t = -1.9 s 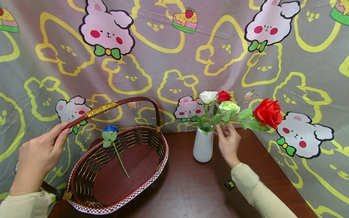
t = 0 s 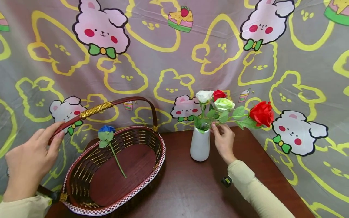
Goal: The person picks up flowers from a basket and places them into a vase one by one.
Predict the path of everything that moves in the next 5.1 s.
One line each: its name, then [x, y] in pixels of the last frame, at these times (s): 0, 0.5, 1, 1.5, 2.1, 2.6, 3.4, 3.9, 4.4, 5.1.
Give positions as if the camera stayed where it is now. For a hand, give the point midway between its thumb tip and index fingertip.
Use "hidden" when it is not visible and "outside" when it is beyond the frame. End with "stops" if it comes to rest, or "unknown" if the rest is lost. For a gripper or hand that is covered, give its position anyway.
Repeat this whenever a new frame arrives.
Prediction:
large red rose: [250, 117] [250, 117] [252, 116] [253, 115] [252, 108] [250, 107] [248, 105] [244, 104] [241, 103] [235, 102]
left hand: [60, 126] [136, 150] [190, 141] [197, 137] stops

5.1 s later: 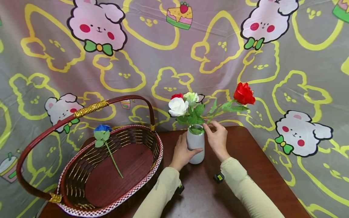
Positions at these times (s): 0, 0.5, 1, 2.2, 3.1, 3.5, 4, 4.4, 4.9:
large red rose: [234, 102] [229, 101] [221, 97] [214, 99] [212, 103] stops
left hand: [195, 140] [195, 140] [195, 140] [195, 140] [195, 140] [192, 140] [175, 138] [86, 122] [52, 128]
right hand: [205, 124] [205, 122] [202, 122] [202, 123] [208, 128] [208, 134] [206, 139] [206, 141] [203, 142]

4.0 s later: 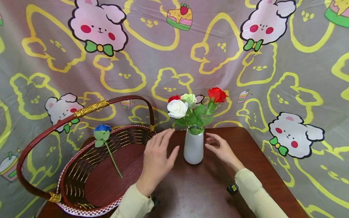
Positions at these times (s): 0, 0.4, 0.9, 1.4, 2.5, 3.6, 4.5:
left hand: [175, 138] [87, 122] [52, 127] [52, 127] [56, 130] stops
right hand: [205, 140] [206, 141] [203, 142] [203, 141] [135, 138] [112, 150] [107, 159]

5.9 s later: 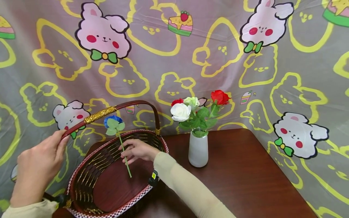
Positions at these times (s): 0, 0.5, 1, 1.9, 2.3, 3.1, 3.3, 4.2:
blue rose: [117, 130] [120, 131] [133, 133] [160, 138] [170, 138] [178, 134] [187, 124] [229, 113]
right hand: [119, 153] [125, 158] [138, 163] [167, 167] [178, 168] [184, 167] [186, 159] [205, 141]

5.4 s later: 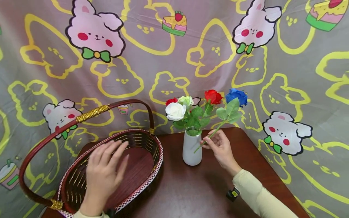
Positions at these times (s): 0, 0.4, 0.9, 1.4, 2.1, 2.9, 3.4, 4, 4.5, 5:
blue rose: [230, 111] [239, 111] [242, 110] [244, 106] [243, 100] [228, 102] [221, 107] [229, 112] [230, 112] [228, 109]
left hand: [127, 149] [179, 158] [189, 146] stops
right hand: [207, 137] [214, 135] [216, 134] [216, 130] [212, 121] [202, 124] [198, 129] [201, 125] [203, 123] [203, 121]

